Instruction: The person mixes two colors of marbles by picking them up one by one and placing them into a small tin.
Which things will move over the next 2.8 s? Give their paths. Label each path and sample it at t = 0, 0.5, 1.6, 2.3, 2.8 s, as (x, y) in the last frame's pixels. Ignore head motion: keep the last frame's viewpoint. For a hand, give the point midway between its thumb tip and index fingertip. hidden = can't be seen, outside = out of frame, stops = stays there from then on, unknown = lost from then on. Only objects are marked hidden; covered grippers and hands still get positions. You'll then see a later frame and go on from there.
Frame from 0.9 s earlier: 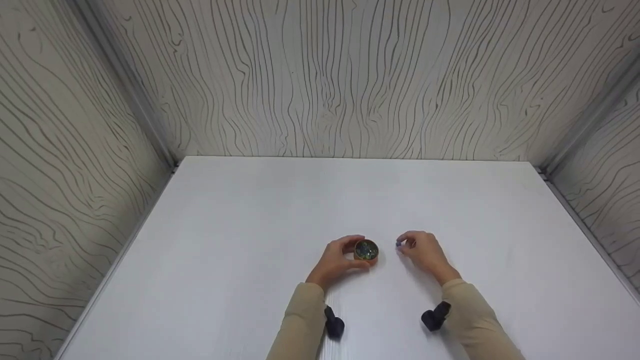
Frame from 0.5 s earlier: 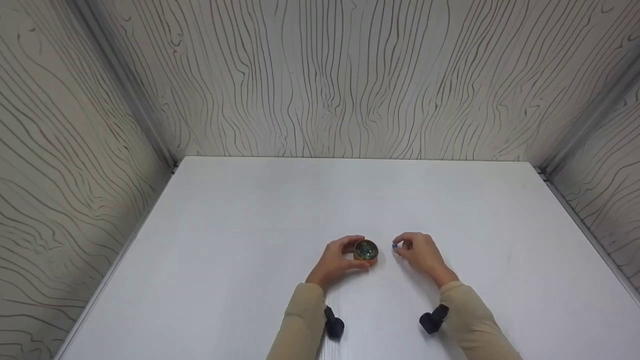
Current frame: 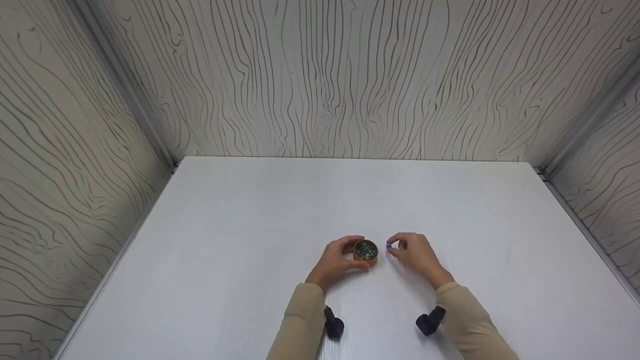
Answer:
small blue marble: (389, 246) (383, 246) (371, 247) (365, 247) (363, 248)
right hand: (395, 255) (389, 256) (378, 256) (372, 257) (370, 257)

